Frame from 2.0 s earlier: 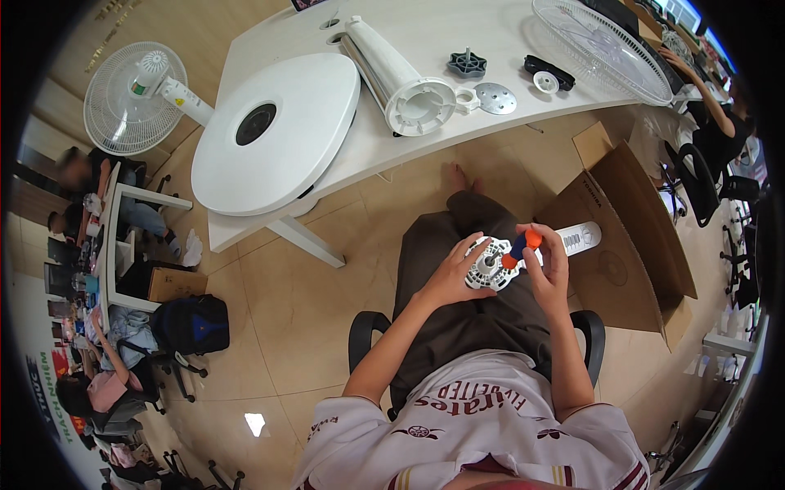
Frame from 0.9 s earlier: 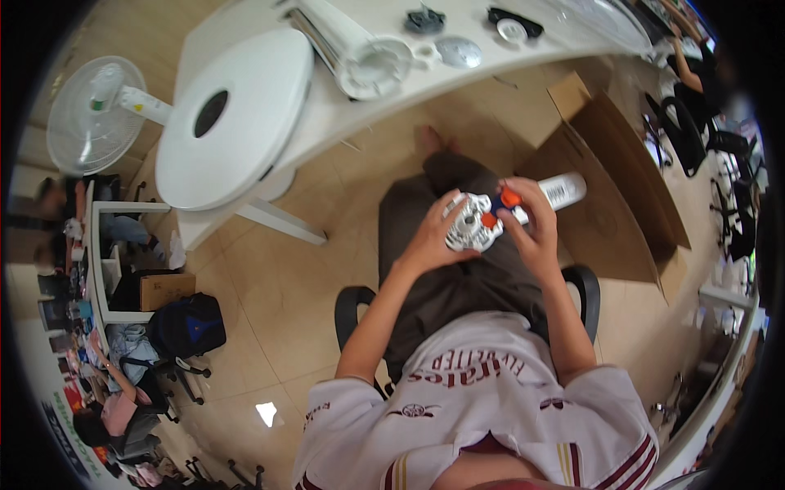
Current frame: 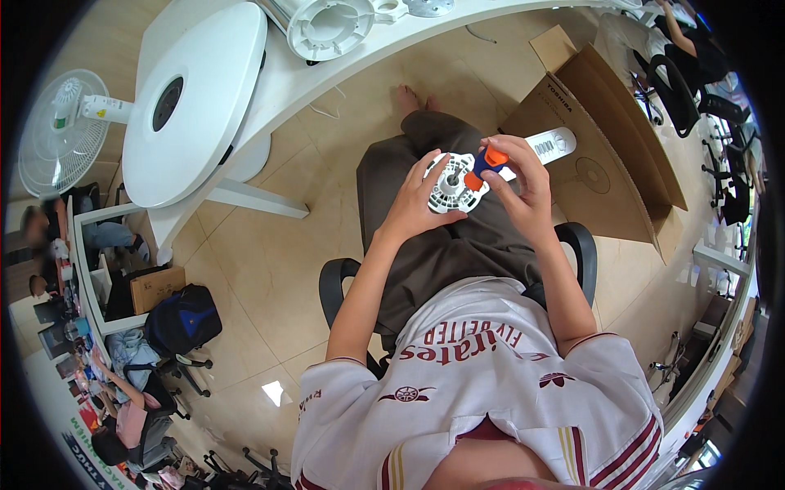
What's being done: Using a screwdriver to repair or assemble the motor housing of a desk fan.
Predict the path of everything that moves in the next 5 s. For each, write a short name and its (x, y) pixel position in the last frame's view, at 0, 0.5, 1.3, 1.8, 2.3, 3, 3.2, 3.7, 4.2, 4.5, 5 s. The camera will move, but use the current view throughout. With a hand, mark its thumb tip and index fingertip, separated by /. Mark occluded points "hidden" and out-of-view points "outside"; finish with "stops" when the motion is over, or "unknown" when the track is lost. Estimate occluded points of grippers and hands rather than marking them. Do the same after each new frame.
right hand: (483, 174)/(486, 142) (484, 174)/(488, 140) (488, 167)/(483, 143) (490, 170)/(486, 154) (494, 161)/(490, 144) (491, 162)/(492, 143) (496, 162)/(493, 146) (494, 161)/(490, 148) (486, 171)/(484, 155) stops

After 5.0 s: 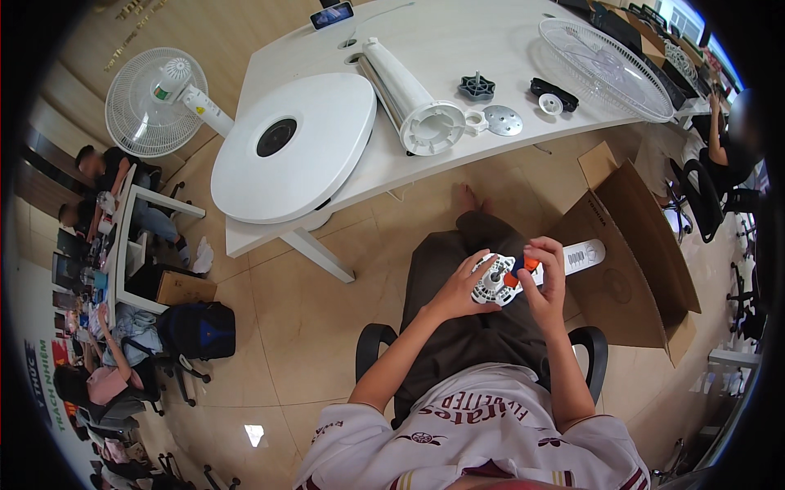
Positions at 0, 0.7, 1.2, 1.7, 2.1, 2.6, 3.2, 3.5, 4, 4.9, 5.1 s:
right hand: (522, 270)/(526, 251) (517, 273)/(525, 252) (526, 274)/(527, 252) (523, 263)/(531, 236) (526, 267)/(534, 240) (523, 267)/(532, 243) (513, 273)/(529, 252) (512, 274)/(533, 253) (522, 271)/(529, 247) stops

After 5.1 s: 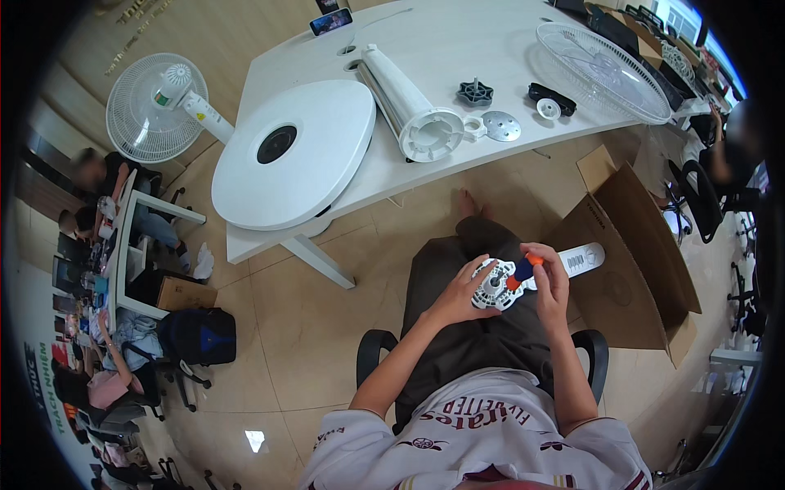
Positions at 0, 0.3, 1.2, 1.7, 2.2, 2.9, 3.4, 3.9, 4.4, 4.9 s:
orange and blue screwdriver: (522, 272) (517, 272) (523, 272) (524, 273) (519, 276) (521, 269) (524, 269) (533, 264) (546, 257) (609, 154)
right hand: (524, 269)/(530, 252) (525, 270)/(524, 254) (529, 268)/(529, 255) (531, 267)/(531, 257) (527, 272)/(530, 255) (520, 274)/(526, 246) (524, 273)/(533, 244) (530, 267)/(542, 234) (548, 258)/(563, 225) (611, 168)/(633, 151)

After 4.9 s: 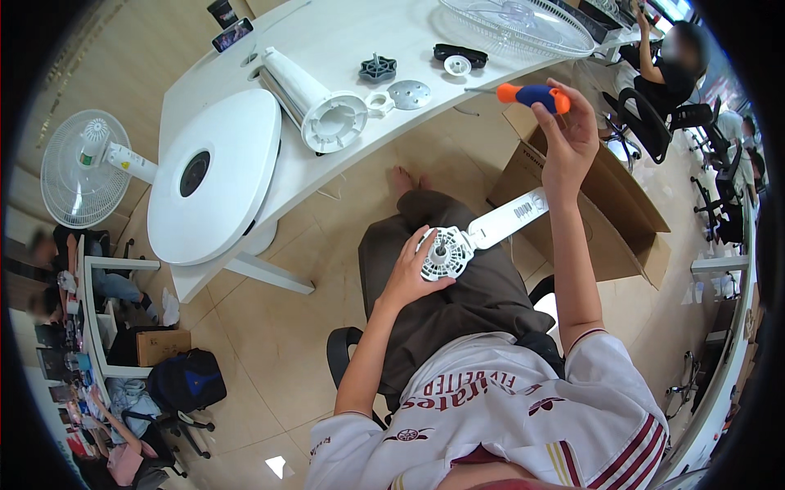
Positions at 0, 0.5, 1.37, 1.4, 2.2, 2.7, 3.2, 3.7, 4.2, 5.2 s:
orange and blue screwdriver: (527, 94) (506, 68) (525, 147) (516, 157) (502, 205) (480, 206) (476, 208) (469, 212) (464, 217) (467, 225)
right hand: (533, 107)/(554, 85) (507, 75)/(525, 68) (541, 144)/(557, 126) (536, 154)/(548, 133) (525, 187)/(520, 169) (483, 192)/(484, 172) (476, 199)/(478, 179) (464, 206)/(466, 185) (461, 212)/(459, 192) (468, 228)/(464, 206)

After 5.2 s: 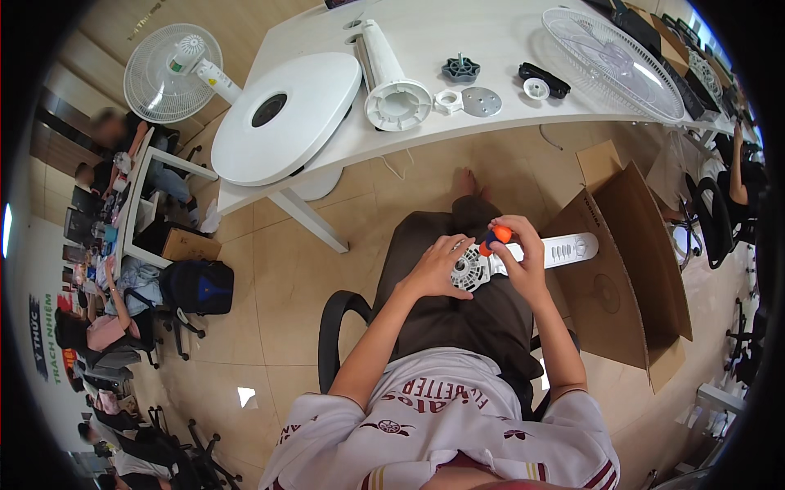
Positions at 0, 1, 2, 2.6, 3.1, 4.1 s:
right hand: (492, 244)/(495, 222) (492, 245)/(498, 221) (489, 243)/(495, 223) (471, 248)/(492, 226) (475, 247)/(489, 227) (485, 249)/(492, 226)

